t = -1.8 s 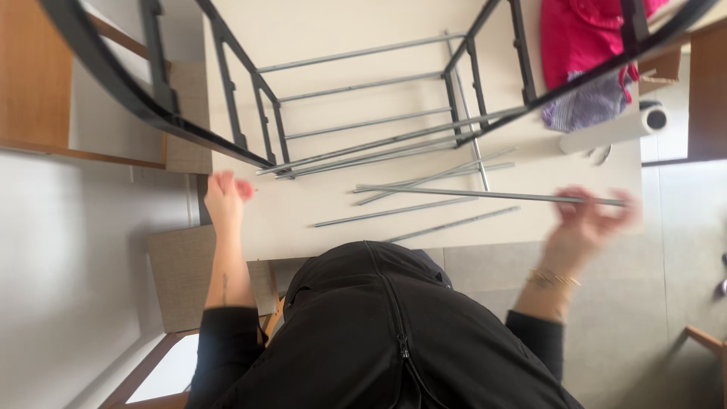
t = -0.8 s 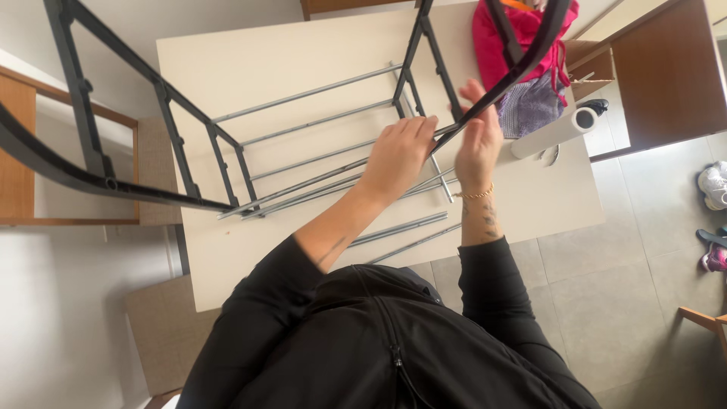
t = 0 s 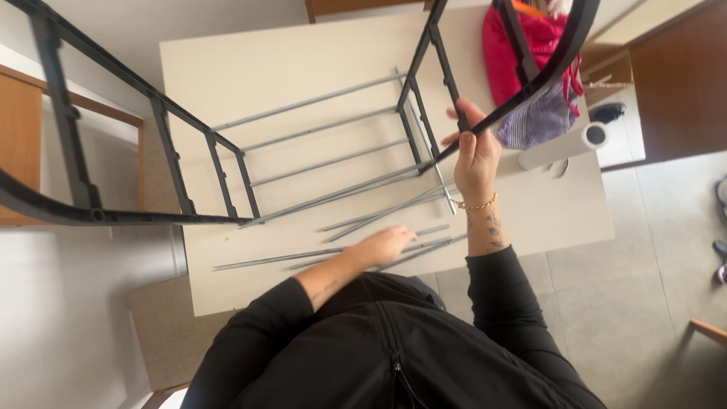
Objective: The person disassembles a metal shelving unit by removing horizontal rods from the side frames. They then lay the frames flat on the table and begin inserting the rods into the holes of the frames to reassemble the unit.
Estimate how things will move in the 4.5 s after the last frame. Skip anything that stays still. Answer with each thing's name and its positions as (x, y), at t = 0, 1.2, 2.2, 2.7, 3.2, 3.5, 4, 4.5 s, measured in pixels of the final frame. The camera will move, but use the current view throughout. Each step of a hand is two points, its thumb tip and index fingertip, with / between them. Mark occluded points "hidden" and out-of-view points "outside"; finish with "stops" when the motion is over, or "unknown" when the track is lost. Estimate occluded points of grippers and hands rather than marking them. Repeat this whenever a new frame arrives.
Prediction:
black arched side frame: (97, 131) (97, 131) (97, 131) (97, 131) (134, 149) (135, 147) (163, 146) (154, 151)
black arched side frame: (500, 51) (496, 57) (532, 45) (440, 90) stops
gray metal rod: (341, 194) (334, 191) (343, 224) hidden hidden hidden hidden hidden
gray metal rod: (307, 102) (307, 102) (307, 102) (307, 102) (314, 113) (313, 110) (314, 112) (284, 105)
left hand: (400, 244)/(414, 237) (432, 159)/(424, 161) (394, 218)/(410, 201) (272, 243)/(279, 240) (217, 160)/(194, 126) (208, 157)/(206, 133) (209, 155)/(206, 133) (218, 156)/(213, 134)
right hand: (469, 127)/(467, 102) (437, 151)/(438, 146) (444, 148)/(446, 145) (366, 175)/(367, 170) (238, 138)/(240, 135) (233, 136)/(237, 135) (231, 133)/(236, 136) (215, 100)/(209, 96)

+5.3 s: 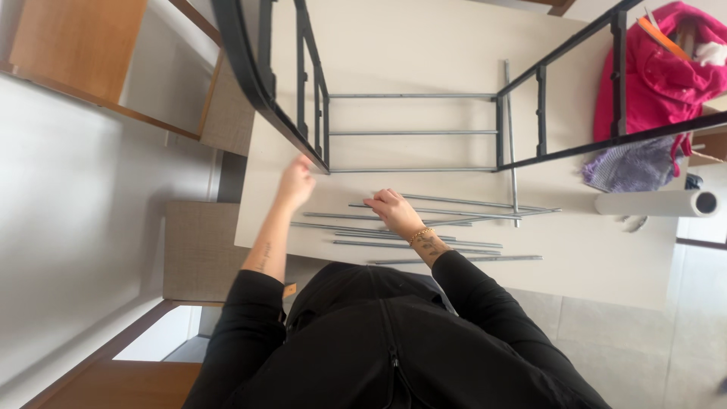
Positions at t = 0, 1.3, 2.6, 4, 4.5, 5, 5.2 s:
black arched side frame: (278, 51) (320, 69) (292, 57) (247, 82) (246, 86) (241, 147) (127, 89)
gray metal rod: (466, 202) (440, 202) (440, 202) hidden hidden hidden hidden
gray metal rod: (413, 169) (414, 187) (410, 175) (382, 167) stops
gray metal rod: (413, 95) (413, 95) (413, 95) (400, 101) (401, 101) (403, 105) (424, 80)
left hand: (308, 175)/(309, 159) (329, 171)/(327, 170) (319, 159)/(316, 158) (308, 116)/(305, 95) (314, 106)/(310, 94) (314, 86)/(314, 87) (312, 78)/(313, 81)
right hand: (376, 211)/(365, 203) (344, 180)/(347, 182) (346, 178)/(347, 178) (339, 100)/(335, 93) (329, 99)/(330, 104) (324, 92)/(327, 100) (325, 84)/(331, 90)

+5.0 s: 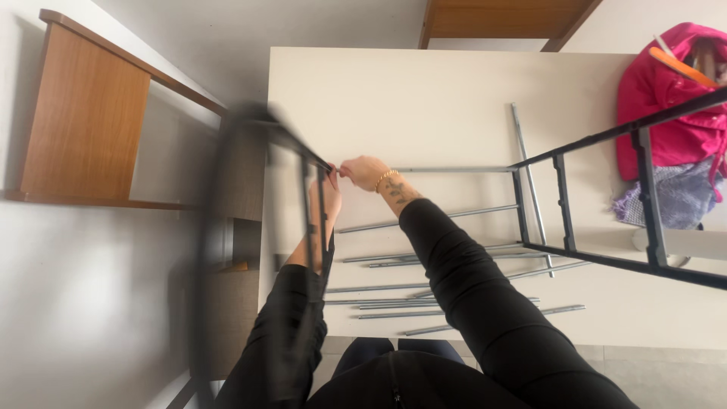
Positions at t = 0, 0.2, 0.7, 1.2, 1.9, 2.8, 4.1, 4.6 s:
black arched side frame: (267, 239) (150, 207) (199, 224) (203, 239) (318, 138) (321, 107) stops
black arched side frame: (647, 195) (647, 195) (647, 195) (647, 195) (647, 195) (647, 195) outside (714, 161)
gray metal rod: (426, 169) (449, 151) (454, 224) (463, 270) (448, 329) (466, 260) hidden hidden
gray metal rod: (429, 218) (429, 218) (429, 218) (429, 218) (429, 218) (429, 218) (435, 195) (439, 202)
left hand: (333, 165)/(333, 164) (332, 160)/(332, 161) (321, 187)/(321, 190) (325, 214)/(326, 216) (379, 283)/(382, 298) (279, 203)/(272, 189) (465, 208)/(469, 186) (488, 191)/(499, 180)
right hand: (343, 168)/(346, 173) (345, 164)/(352, 167) (332, 192)/(343, 196) (345, 233)/(345, 228) (378, 225)/(380, 225) (385, 240)/(386, 234) (532, 220)/(548, 184) (558, 197)/(543, 186)

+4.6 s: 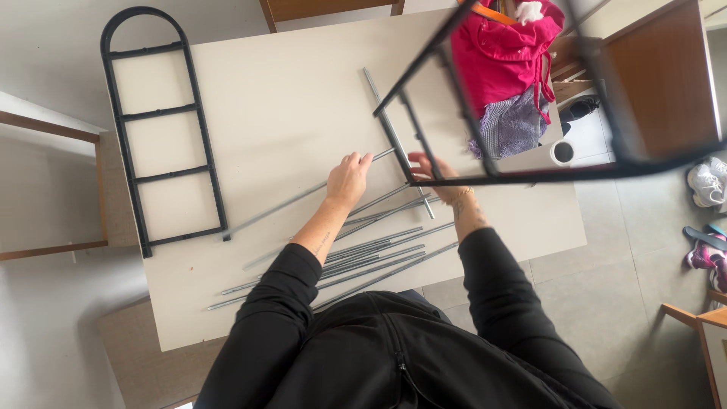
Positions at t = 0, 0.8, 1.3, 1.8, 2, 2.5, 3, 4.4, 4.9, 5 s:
black arched side frame: (488, 108) (479, 137) (505, 119) (495, 117) (502, 118) (495, 111) (413, 108) (305, 101) (310, 109) (310, 109)
gray metal rod: (312, 191) (243, 208) (261, 222) (257, 247) stops
gray metal rod: hidden (308, 258) (308, 258) (273, 260) (264, 256) (258, 283) hidden hidden hidden hidden
left hand: (361, 169)/(368, 157) (347, 168)/(347, 167) (331, 191)/(344, 183) (371, 208)/(370, 208) (375, 220)/(372, 221) (349, 230)/(350, 226) (345, 245)/(354, 233) (324, 236)/(328, 228) (307, 229)/(307, 226) (287, 230)/(289, 225)
right hand: (419, 161)/(409, 154) (386, 152)/(375, 169) (383, 156)/(380, 176) (368, 153)/(368, 173) (364, 156)/(365, 177) (374, 178)/(378, 197) (347, 223)/(352, 239) (373, 166)/(377, 164) (430, 156)/(430, 151) (433, 167)/(430, 164)

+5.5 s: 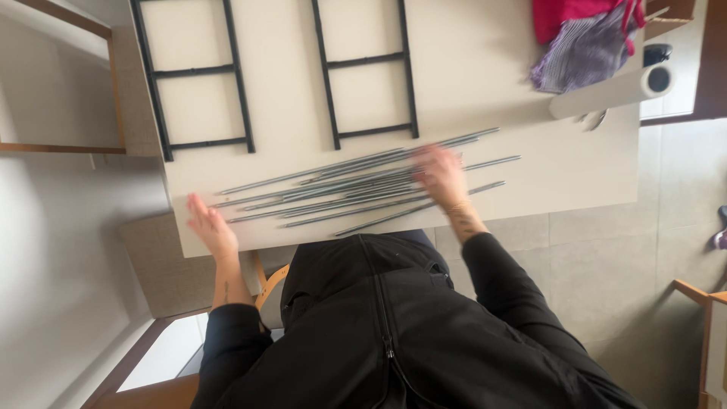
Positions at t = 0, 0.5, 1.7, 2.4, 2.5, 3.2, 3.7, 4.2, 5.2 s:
black arched side frame: (361, 23) (361, 23) (351, 8) (346, 16) (344, 28) (344, 28) (348, 27) (349, 24) (333, 40)
bunch of gray metal rods: (363, 187) (362, 206) (357, 216) stops
gray metal rod: hidden hidden (359, 168) (349, 169) (341, 171) (520, 80) (486, 109) (463, 148) (230, 187)
left hand: (211, 213)/(195, 197) (241, 223)/(239, 200) (347, 147)/(331, 128) (325, 150)/(316, 121) (315, 147)/(306, 119) (329, 190)/(324, 165) (361, 195)/(351, 166) (362, 195)/(352, 165) (311, 174)/(315, 170)
right hand: (428, 177)/(431, 159) (486, 166)/(485, 149) (409, 98)/(409, 98) (428, 156)/(421, 151) (428, 155)/(421, 152) (422, 151)/(427, 141) (411, 151)/(413, 145) (411, 151)/(411, 146) (402, 191)/(396, 185)

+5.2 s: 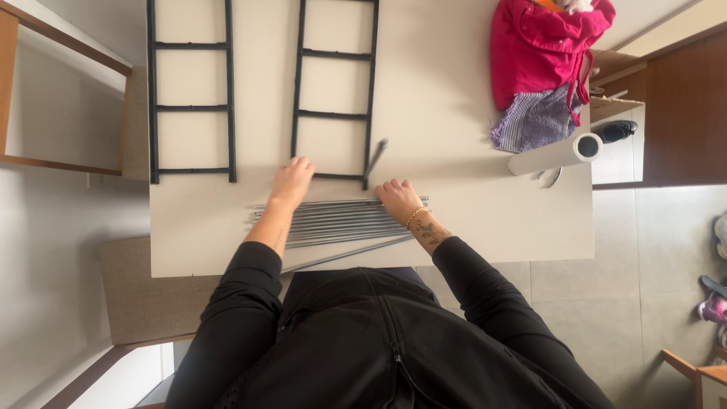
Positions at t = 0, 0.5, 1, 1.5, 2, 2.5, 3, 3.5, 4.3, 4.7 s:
black arched side frame: (336, 62) (356, 94) (383, 108) (381, 106) (385, 105) (385, 99) (381, 121) (382, 120) (387, 125) (387, 125)
gray metal rod: (338, 202) (371, 198) (486, 70) (401, 82) (376, 87) (368, 109) (338, 118) (344, 115) (358, 122) (358, 122)
gray metal rod: hidden hidden hidden hidden hidden hidden hidden hidden (362, 207) (404, 198)
left hand: (306, 177)/(309, 174) (272, 174)/(278, 172) (256, 166)/(253, 148) (303, 168)/(285, 157) (307, 168)/(291, 153) (307, 164)/(294, 147) (287, 166)/(279, 150) (291, 169)/(285, 151) (316, 270)/(329, 262) (314, 254)/(335, 251)
right hand: (389, 201)/(383, 195) (441, 185)/(433, 179) (410, 139)/(410, 130) (364, 141)/(365, 136) (360, 142)/(360, 139) (363, 141)/(363, 140) (344, 155)/(345, 149) (349, 154)/(349, 149) (385, 210)/(384, 203) (452, 184)/(444, 176)

